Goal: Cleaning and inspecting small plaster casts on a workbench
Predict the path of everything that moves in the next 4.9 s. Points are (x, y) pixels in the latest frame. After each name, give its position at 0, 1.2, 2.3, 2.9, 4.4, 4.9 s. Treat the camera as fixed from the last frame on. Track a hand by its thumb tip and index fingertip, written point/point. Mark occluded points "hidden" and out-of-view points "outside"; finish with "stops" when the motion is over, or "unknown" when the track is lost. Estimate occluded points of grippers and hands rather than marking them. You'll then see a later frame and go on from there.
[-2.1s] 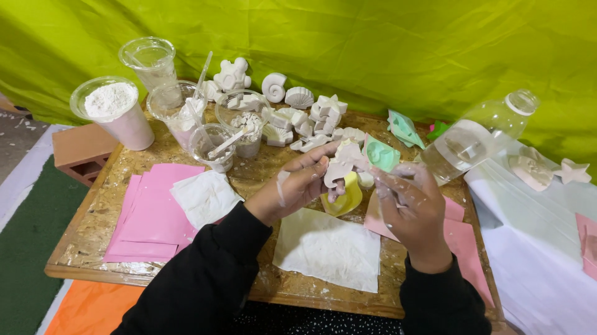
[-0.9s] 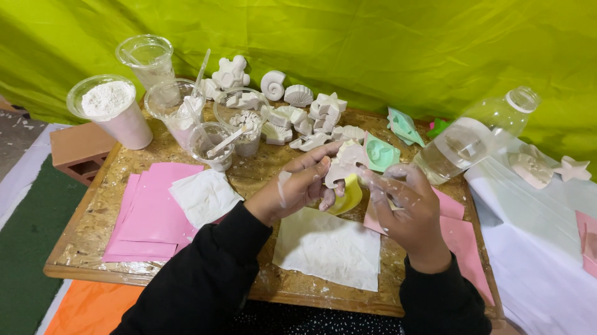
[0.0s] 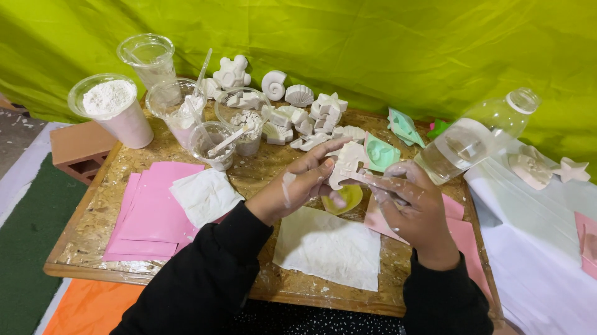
white seahorse-like plaster cast: (347, 164) (347, 163) (352, 173) (353, 174) (370, 110) (340, 153)
wooden craft stick: (369, 181) (381, 184) (413, 157) (395, 179) (391, 91) (361, 167)
left hand: (328, 161)/(344, 140) (340, 175)/(348, 135) (350, 199)/(356, 148) (353, 195)/(356, 146) (321, 145)/(318, 118) (348, 176)/(341, 147)
right hand: (372, 185)/(372, 179) (394, 191)/(390, 178) (420, 166)/(428, 158) (367, 190)/(376, 167) (376, 100)/(386, 107) (351, 146)/(352, 138)

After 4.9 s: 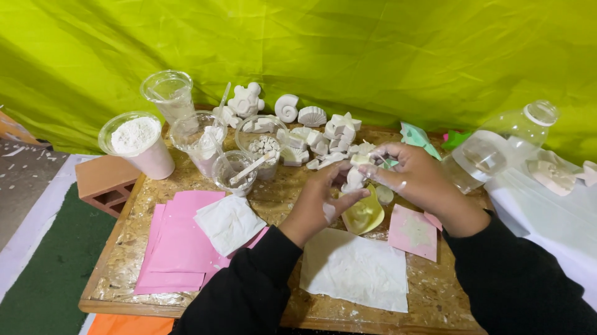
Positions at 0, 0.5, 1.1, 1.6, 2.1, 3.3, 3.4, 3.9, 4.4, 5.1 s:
white seahorse-like plaster cast: (357, 174) (333, 154) (336, 158) (332, 154) (324, 150) (321, 150) stops
wooden craft stick: (377, 186) (347, 283) (356, 289) stops
rounded white plaster cast: (362, 151) (362, 151) (362, 151) (362, 151) (367, 152) (354, 121) stops
left hand: (367, 197)/(357, 167) (344, 166)/(328, 145) (346, 167)/(335, 150) (342, 162)/(330, 145) (333, 157)/(321, 142) (332, 158)/(319, 142) (334, 158)/(320, 143) (330, 155)/(312, 141) (329, 154)/(311, 140) (331, 155)/(315, 141)
right hand: (369, 168)/(369, 159) (355, 278)/(363, 268) (401, 172)/(397, 146) (387, 169)/(384, 130) (366, 169)/(365, 124) (362, 136)/(345, 110) (365, 134)/(346, 108) (365, 123)/(354, 98) (343, 135)/(344, 110) (341, 132)/(338, 107)

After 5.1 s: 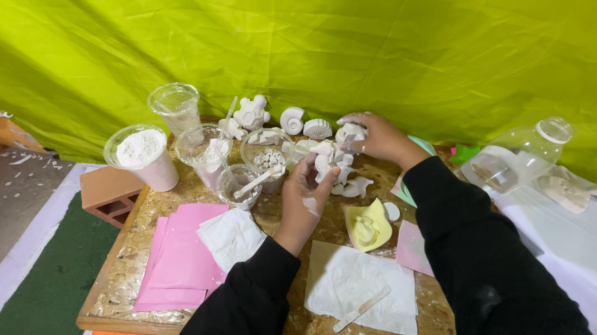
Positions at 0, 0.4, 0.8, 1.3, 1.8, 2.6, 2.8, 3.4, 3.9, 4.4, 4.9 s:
white seahorse-like plaster cast: (324, 163) (324, 164) (324, 164) (320, 163) (317, 163) (370, 192) (381, 165) (364, 147) (361, 146) (365, 149) (365, 149)
star-shaped plaster cast: (350, 136) (385, 141) (378, 144) (375, 144) (383, 145) stops
left hand: (336, 172)/(320, 157) (335, 172)/(319, 156) (336, 173)/(320, 157) (336, 173)/(320, 157) (332, 170)/(314, 154) (373, 210)/(366, 179) (357, 192)/(344, 161) (329, 175)/(328, 158) stops
right hand: (345, 147)/(342, 121) (381, 152)/(382, 125) (373, 154)/(374, 132) (371, 152)/(368, 128) (384, 145)/(383, 121) (373, 193)/(375, 174) (385, 166)/(391, 150) (370, 149)/(373, 133) (368, 142)/(373, 129) (375, 140)/(382, 123) (364, 187)/(362, 169)

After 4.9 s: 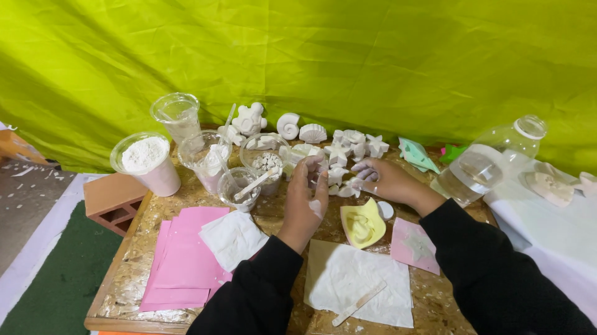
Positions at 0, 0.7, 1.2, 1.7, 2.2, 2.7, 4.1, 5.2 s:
dolphin-shaped plaster cast: (352, 187) (386, 159) (380, 158) (379, 160) (380, 159) (363, 168) stops
left hand: (323, 172)/(322, 155) (324, 172)/(322, 154) (324, 172)/(322, 156) (325, 173)/(323, 156) (325, 174)/(322, 157) (324, 173)/(321, 156) (328, 175)/(328, 165) (356, 199)/(346, 206)
right hand: (358, 185)/(355, 168) (399, 157)/(402, 140) (390, 156)/(392, 141) (387, 159)/(388, 142) (389, 166)/(383, 149) (372, 170)/(367, 154) (387, 178)/(384, 153) (387, 235)/(396, 213)

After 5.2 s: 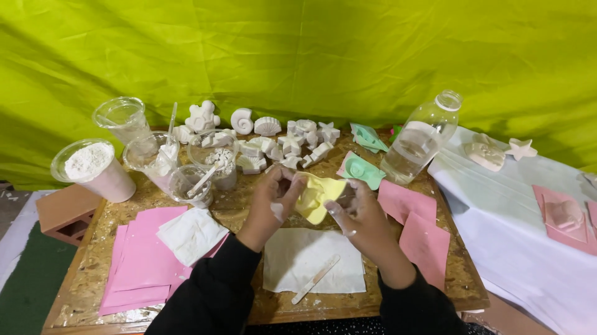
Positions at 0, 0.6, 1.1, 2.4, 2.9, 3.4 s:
yellow silicone mold: (319, 196) (321, 209) (328, 197) (375, 125) (371, 132) (371, 132)
left hand: (302, 181)/(294, 188) (312, 183)/(313, 184) (308, 177)/(310, 174) (291, 172)/(293, 172) (307, 181)/(309, 182) (305, 183)/(304, 180)
right hand: (333, 210)/(343, 189) (343, 199)/(338, 185) (335, 209)/(338, 185) (358, 146)/(364, 148) (371, 173)/(367, 160) (431, 240)/(428, 230)

